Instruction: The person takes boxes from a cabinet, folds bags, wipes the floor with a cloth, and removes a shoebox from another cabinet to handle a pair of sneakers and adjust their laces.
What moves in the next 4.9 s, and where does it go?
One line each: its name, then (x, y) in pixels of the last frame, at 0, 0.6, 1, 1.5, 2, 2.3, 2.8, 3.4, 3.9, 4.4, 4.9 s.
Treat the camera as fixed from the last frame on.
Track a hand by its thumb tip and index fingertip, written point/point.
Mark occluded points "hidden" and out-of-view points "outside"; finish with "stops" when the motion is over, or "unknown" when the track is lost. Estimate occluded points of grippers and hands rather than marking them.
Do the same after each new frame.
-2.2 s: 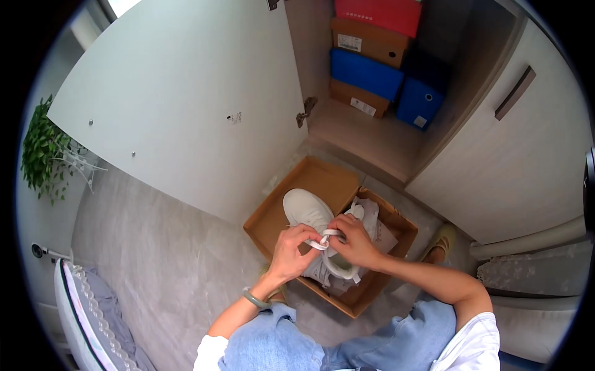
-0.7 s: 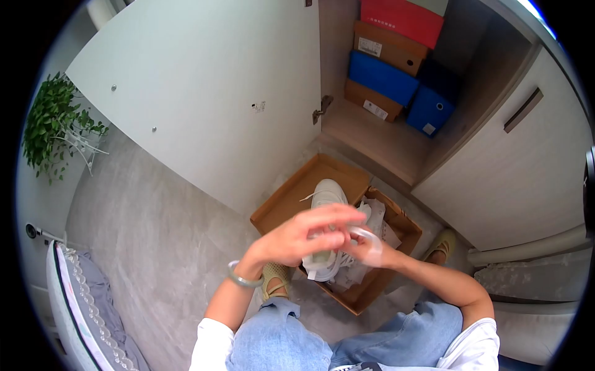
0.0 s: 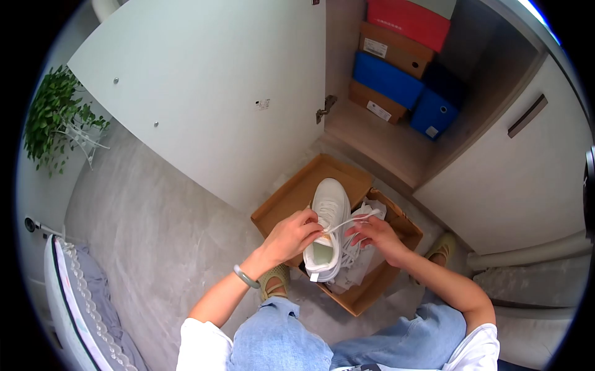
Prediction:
white sneaker: (326, 229) (327, 229) (328, 248) (332, 231) (332, 231) (333, 241) (335, 249) (335, 234) stops
left hand: (321, 236)/(320, 229) (291, 211)/(305, 222) (377, 217)/(386, 211) (333, 225)/(319, 205) (332, 227)/(329, 224) (352, 214)/(357, 209) (375, 225)/(394, 201) (338, 229)/(344, 222) (344, 247)/(349, 220) (343, 238)/(344, 245) (341, 233)/(342, 241)
right hand: (357, 224)/(349, 223) (345, 223)/(340, 229) (329, 241)/(332, 243) (346, 212)/(335, 215) (349, 212)/(349, 213) (335, 235)/(332, 231) (332, 240)/(329, 226) (345, 219)/(333, 234) (349, 217)/(339, 229) (341, 241)/(351, 228) (383, 212)/(367, 191)

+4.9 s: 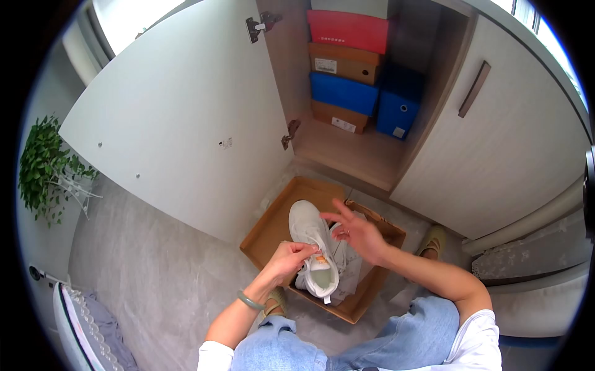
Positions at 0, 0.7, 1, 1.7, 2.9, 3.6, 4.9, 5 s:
white sneaker: (313, 246) (312, 246) (314, 245) (313, 245) (313, 247) (310, 247) (305, 255) (306, 255)
left hand: (316, 247)/(320, 254) (319, 249)/(320, 254) (320, 249)/(319, 252) (302, 253)/(313, 248) (286, 243)/(296, 249) (297, 240)/(304, 245) (291, 255)/(295, 256) (294, 259)/(297, 260)
right hand: (349, 221)/(332, 204) (380, 228)/(370, 212) (327, 255)/(322, 242) (322, 246)/(314, 246) (334, 242)/(335, 245) (327, 232)/(321, 241) (311, 268)/(303, 260) (313, 269)/(305, 260)

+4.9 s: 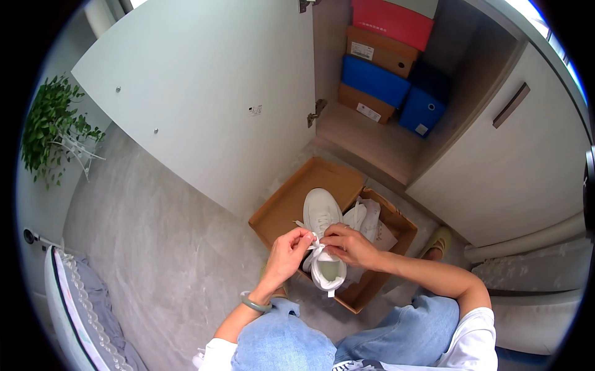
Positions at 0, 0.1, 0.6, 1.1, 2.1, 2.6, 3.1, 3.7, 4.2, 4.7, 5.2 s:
left hand: (311, 236)/(313, 237) (312, 240)/(314, 242) (313, 240)/(318, 243) (315, 241)/(322, 240) (320, 231)/(322, 232) (320, 247)/(316, 248) (310, 250)/(308, 252) (325, 240)/(324, 232) (318, 235)/(320, 235) (315, 228)/(323, 230) (319, 224)/(316, 240)
right hand: (327, 252)/(321, 243) (330, 253)/(323, 243) (331, 251)/(323, 242) (331, 254)/(324, 244) (330, 254)/(328, 246) (330, 252)/(328, 243) (328, 252)/(326, 246) (330, 251)/(328, 243) (348, 252)/(352, 245) (346, 248)/(339, 249) (350, 229)/(346, 239)

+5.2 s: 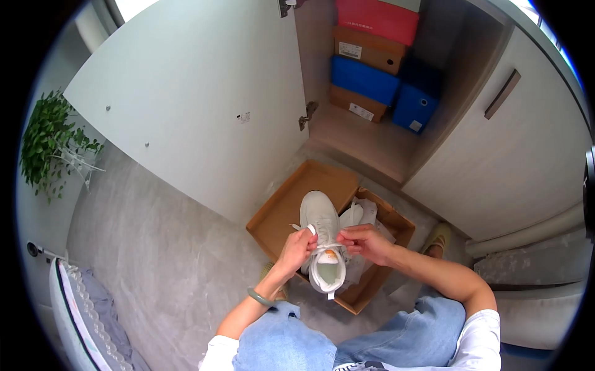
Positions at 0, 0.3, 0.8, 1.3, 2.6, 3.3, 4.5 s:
white sneaker: (323, 240) (321, 239) (322, 240) (229, 267) (235, 270) stops
white sneaker: (351, 219) (351, 219) (351, 219) (351, 219) (399, 177) (406, 186) (395, 204)
white tissue paper: (371, 219) (371, 219) (371, 219) (371, 219) (354, 232) (312, 221) (213, 321)
left hand: (312, 227)/(310, 242) (310, 231)/(311, 246) (321, 269)/(308, 249) (212, 278)/(213, 272) (351, 278)/(366, 250) (272, 242)/(275, 236) (325, 292)/(336, 274)
right hand: (343, 231)/(339, 241) (342, 233)/(339, 243) (336, 274)/(341, 242) (349, 251)/(348, 259) (423, 189)/(421, 196) (422, 191)/(419, 200) (415, 205)/(418, 217)

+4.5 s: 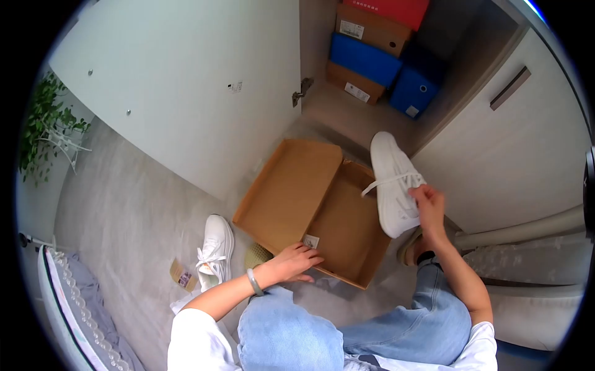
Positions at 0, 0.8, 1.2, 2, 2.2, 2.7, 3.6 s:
white sneaker: (395, 185) (350, 231) (349, 227) (348, 230) (350, 233) stops
left hand: (313, 276)/(326, 257) (347, 249)/(341, 237) (353, 241)/(352, 245) (368, 238)/(362, 229) (355, 217)/(354, 231) (361, 210)/(368, 214) (362, 214)/(368, 207)
right hand: (412, 190)/(414, 202) (372, 229)/(359, 220) (361, 238)/(357, 234) (367, 255)/(373, 254) (373, 236)/(381, 245) (374, 204)/(368, 181) (358, 225)/(353, 229)

